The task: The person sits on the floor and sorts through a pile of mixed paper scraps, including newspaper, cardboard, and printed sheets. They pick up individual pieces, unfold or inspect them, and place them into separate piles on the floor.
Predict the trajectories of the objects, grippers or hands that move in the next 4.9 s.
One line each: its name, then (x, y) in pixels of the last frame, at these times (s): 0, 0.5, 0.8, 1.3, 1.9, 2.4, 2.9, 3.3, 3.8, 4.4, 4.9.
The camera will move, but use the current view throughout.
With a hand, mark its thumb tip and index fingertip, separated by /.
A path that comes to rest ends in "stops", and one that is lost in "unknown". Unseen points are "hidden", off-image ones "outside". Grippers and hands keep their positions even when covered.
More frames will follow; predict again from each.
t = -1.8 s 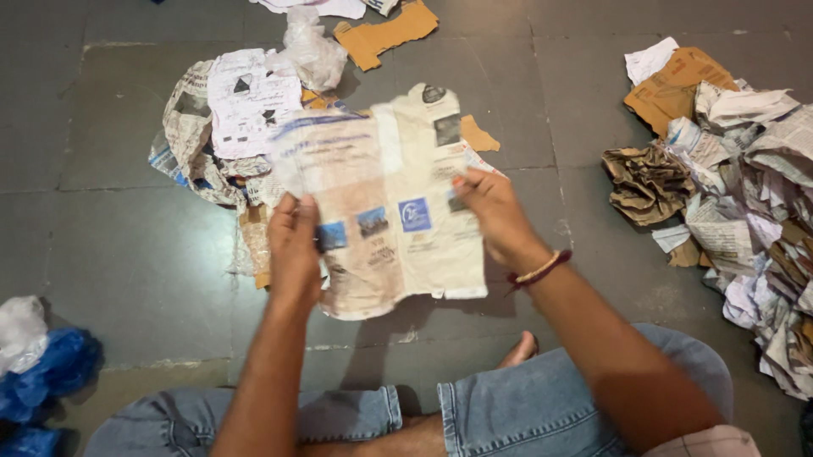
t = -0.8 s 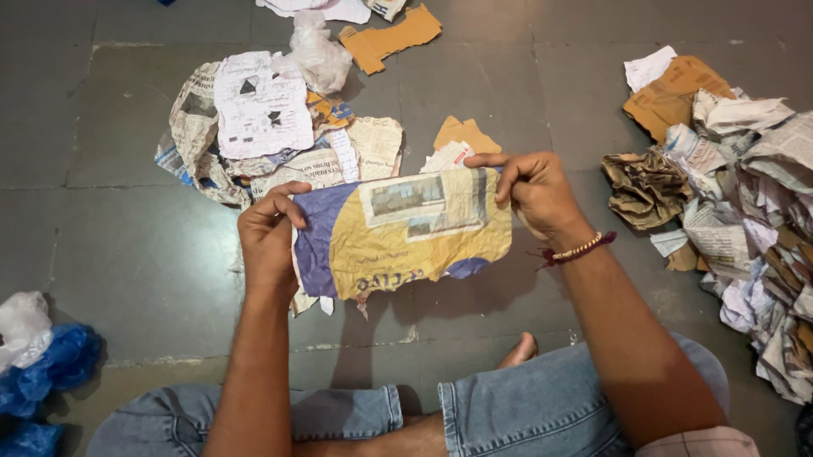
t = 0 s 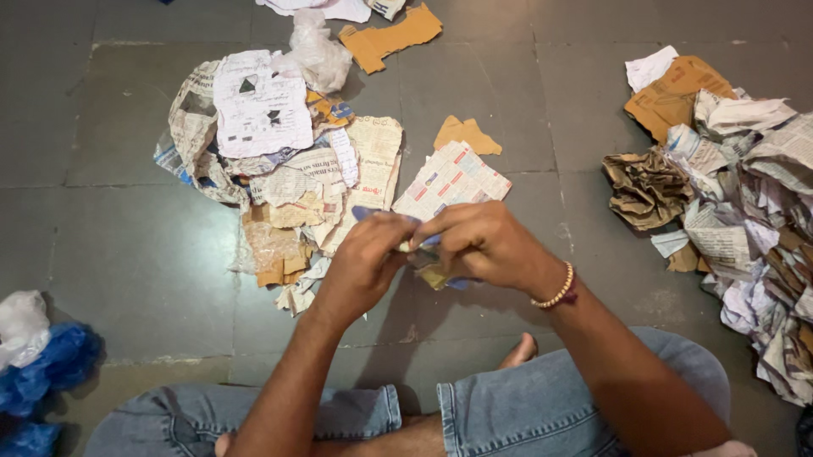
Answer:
yellow and blue newspaper advert piece: (426, 254) (386, 205) (399, 209) (415, 256) (369, 207) (413, 191) (403, 205) (319, 183) (396, 230) (650, 111) outside
left hand: (405, 254)/(412, 224) (350, 208)/(358, 201) (366, 215)/(368, 197) (366, 221)/(364, 219) (350, 207)/(342, 190) (450, 276)/(439, 218) (393, 249)/(416, 206) (293, 194)/(304, 177) (374, 218)/(377, 204) (321, 205)/(319, 197) (326, 205)/(325, 197)
right hand: (456, 259)/(455, 259) (483, 172)/(474, 159) (441, 216)/(423, 202) (440, 223)/(441, 205) (462, 187)/(459, 158) (447, 201)/(432, 193) (451, 179)/(408, 182) (456, 184)/(427, 161) (422, 216)/(401, 203) (686, 116)/(704, 102) (801, 163)/outside

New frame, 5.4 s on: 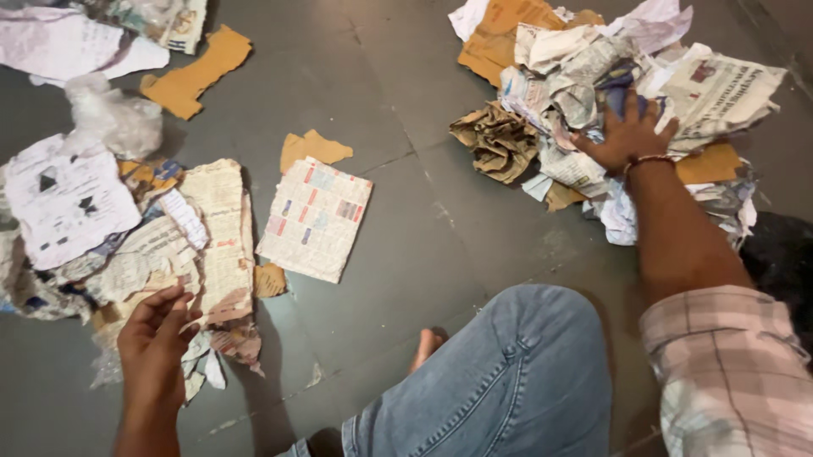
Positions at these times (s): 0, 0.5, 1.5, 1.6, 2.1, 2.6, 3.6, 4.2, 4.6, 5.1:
yellow and blue newspaper advert piece: (616, 95) (663, 70) hidden hidden hidden hidden hidden hidden hidden hidden
white newspaper piece with small red ads: (315, 220) (315, 220) (296, 230) (278, 232) (187, 251) (223, 309) (235, 295) (228, 318) (234, 314) (262, 288)
left hand: (182, 303)/(180, 291) (168, 303)/(165, 292) (184, 306)/(183, 292) (186, 304)/(187, 292) (199, 310)/(177, 297) (180, 308)/(175, 289) (184, 314)/(177, 297) (159, 315)/(155, 329) (155, 314)/(153, 327) (200, 322)/(158, 295)
right hand: (572, 139)/(606, 96) (559, 113)/(592, 22) (311, 271)/(320, 260) (292, 260)/(300, 244) (258, 223)/(248, 213) (273, 228)/(256, 231) (276, 270)/(263, 259) (269, 235)/(244, 223) (263, 266)/(257, 246) (267, 273)/(259, 266)

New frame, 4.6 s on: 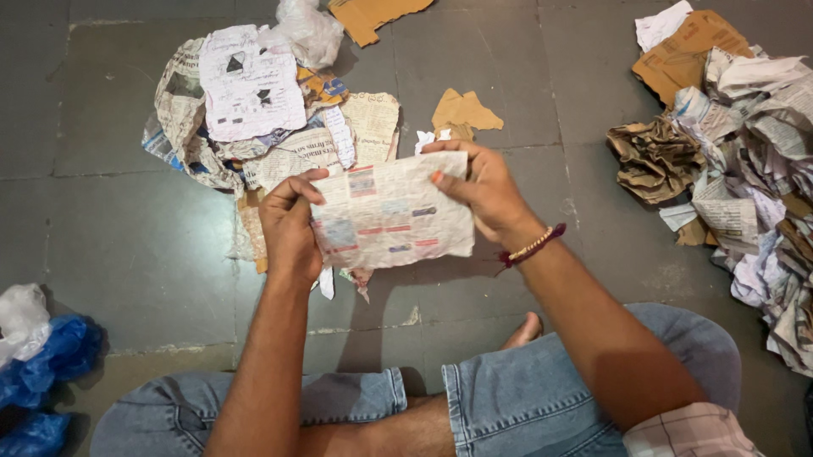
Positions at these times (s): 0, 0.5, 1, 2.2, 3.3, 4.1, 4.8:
white newspaper piece with small red ads: (391, 212) (431, 196) (412, 222) (394, 206) (367, 146) (392, 192) (420, 163)
left hand: (316, 191)/(317, 200) (370, 206)/(350, 168) (384, 211)/(388, 216) (340, 181)/(349, 182) (370, 205)/(375, 191) (383, 208)/(382, 186) (351, 191)/(352, 184)
right hand: (433, 177)/(429, 158) (434, 184)/(427, 176) (435, 179)/(420, 143) (429, 184)/(427, 173) (438, 172)/(390, 170) (410, 199)/(399, 195) (448, 153)/(438, 157)

